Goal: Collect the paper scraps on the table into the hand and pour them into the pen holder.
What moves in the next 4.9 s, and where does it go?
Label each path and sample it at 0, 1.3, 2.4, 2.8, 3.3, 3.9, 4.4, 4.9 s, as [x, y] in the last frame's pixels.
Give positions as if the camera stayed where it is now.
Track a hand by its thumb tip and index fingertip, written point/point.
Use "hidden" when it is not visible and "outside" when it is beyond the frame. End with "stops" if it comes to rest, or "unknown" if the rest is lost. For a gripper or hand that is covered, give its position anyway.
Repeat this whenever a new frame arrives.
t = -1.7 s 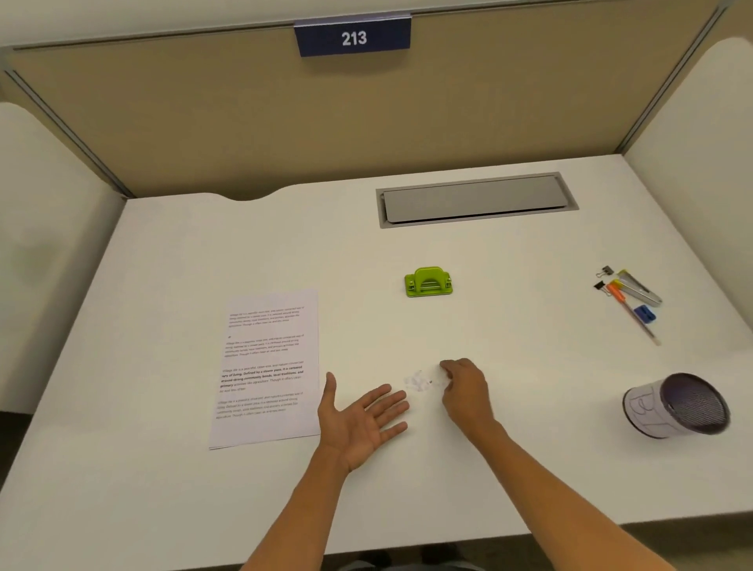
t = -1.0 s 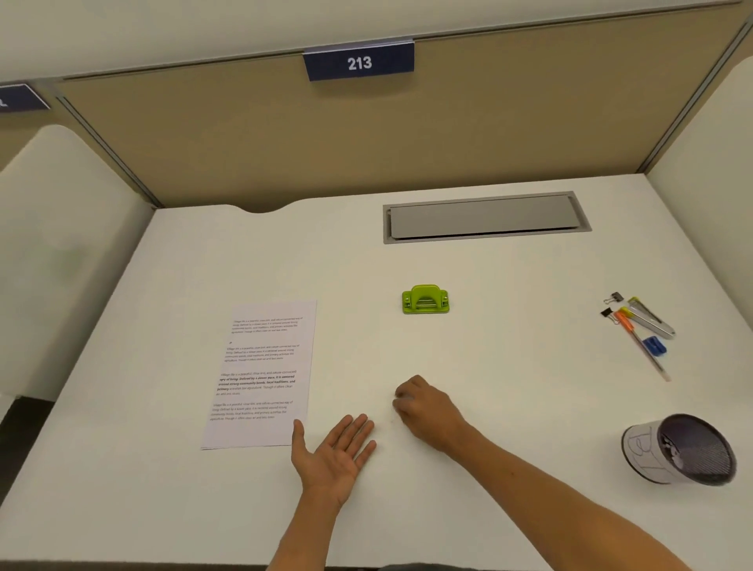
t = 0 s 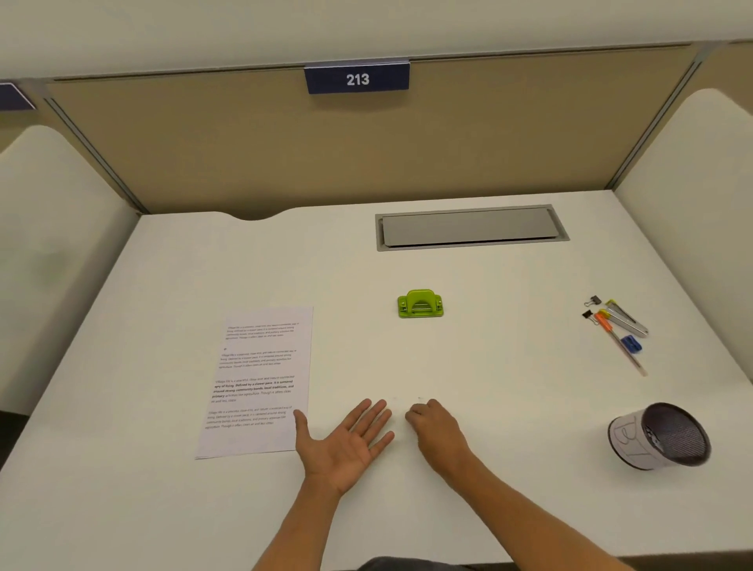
small white paper scraps: hidden [324, 431] [313, 448] [321, 448] [323, 451] [321, 453] [343, 445] [358, 435]
left hand: [309, 401]/[372, 407] [276, 386]/[350, 379] [263, 405]/[338, 392] [274, 404]/[349, 393] [275, 408]/[348, 398] [276, 408]/[348, 400] [301, 396]/[371, 397] [324, 379]/[402, 390]
right hand: [424, 442]/[417, 440] [444, 396]/[427, 385] [414, 429]/[398, 416] [405, 453]/[404, 412] [410, 461]/[430, 421] [423, 444]/[410, 432] [423, 417]/[416, 411] [371, 426]/[355, 413]

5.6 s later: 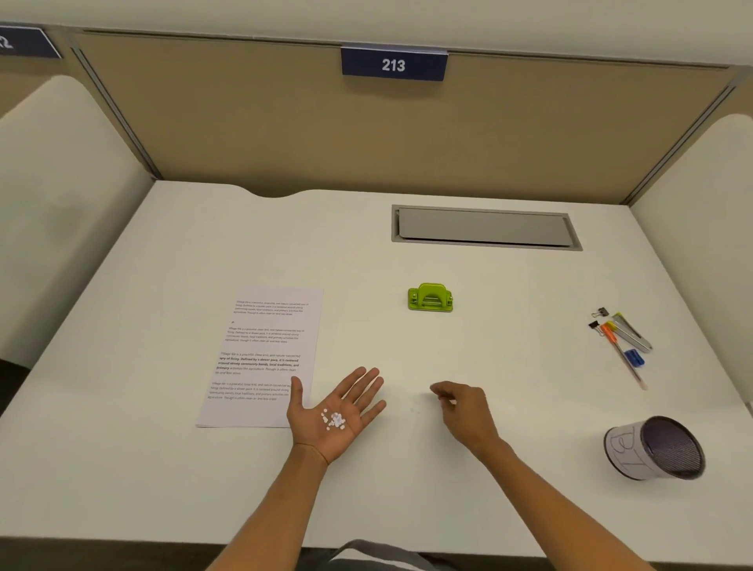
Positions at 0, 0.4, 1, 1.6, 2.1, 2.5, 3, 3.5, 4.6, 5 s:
small white paper scraps: [335, 420] [328, 429] [333, 432] [342, 426] [364, 410] [352, 403] [345, 405] [347, 410] [367, 384] [357, 392]
left hand: [310, 370]/[370, 375] [295, 377]/[367, 382] [303, 378]/[372, 385] [312, 372]/[381, 380] [339, 352]/[410, 367] [320, 351]/[392, 357] [316, 355]/[383, 359] [318, 359]/[384, 365] [341, 330]/[411, 343] [331, 341]/[399, 352]
right hand: [451, 400]/[435, 388] [436, 445]/[419, 424] [419, 414]/[420, 395] [432, 409]/[430, 401] [383, 399]/[375, 388] [450, 373]/[451, 368] [424, 420]/[424, 423] [426, 418]/[420, 396] [420, 349]/[426, 347] [435, 422]/[441, 416]

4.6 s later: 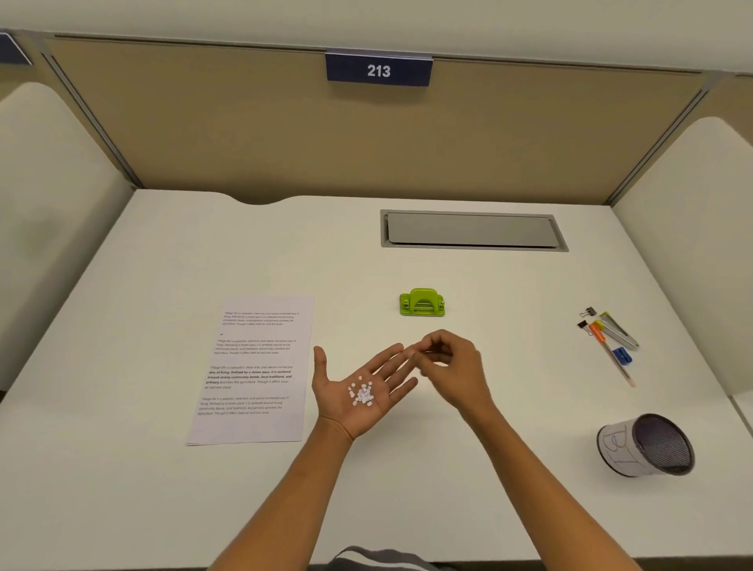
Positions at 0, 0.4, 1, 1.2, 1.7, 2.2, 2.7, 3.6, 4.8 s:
small white paper scraps: [362, 394] [352, 402] [349, 411] [347, 411] [373, 403] [374, 410] [357, 412] [353, 421] [458, 423]
left hand: [334, 340]/[405, 351] [324, 352]/[393, 360] [323, 357]/[391, 369] [321, 358]/[390, 370] [354, 345]/[422, 368] [358, 349]/[425, 379] [337, 355]/[406, 375] [336, 363]/[400, 384] [448, 356]/[517, 392]
right hand: [415, 357]/[421, 355] [431, 429]/[438, 423] [440, 433]/[425, 415] [460, 425]/[453, 424] [413, 387]/[417, 389] [408, 405]/[410, 397] [466, 431]/[474, 430] [449, 466]/[439, 439] [495, 418]/[507, 415]

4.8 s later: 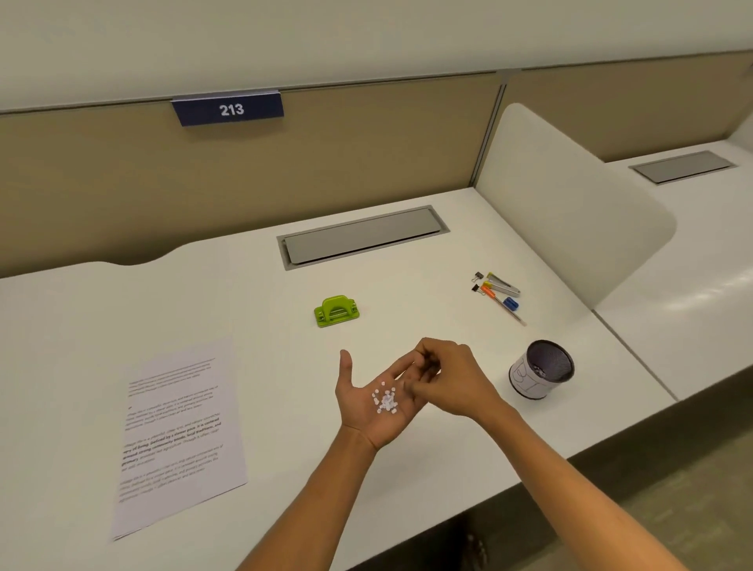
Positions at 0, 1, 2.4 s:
small white paper scraps: [386, 400] [545, 347] hidden
left hand: [360, 344]/[428, 356] [536, 298]/[564, 317] [567, 304]/[570, 315]
right hand: [412, 382]/[418, 375] [659, 312]/[643, 323] [580, 386]/[579, 346]

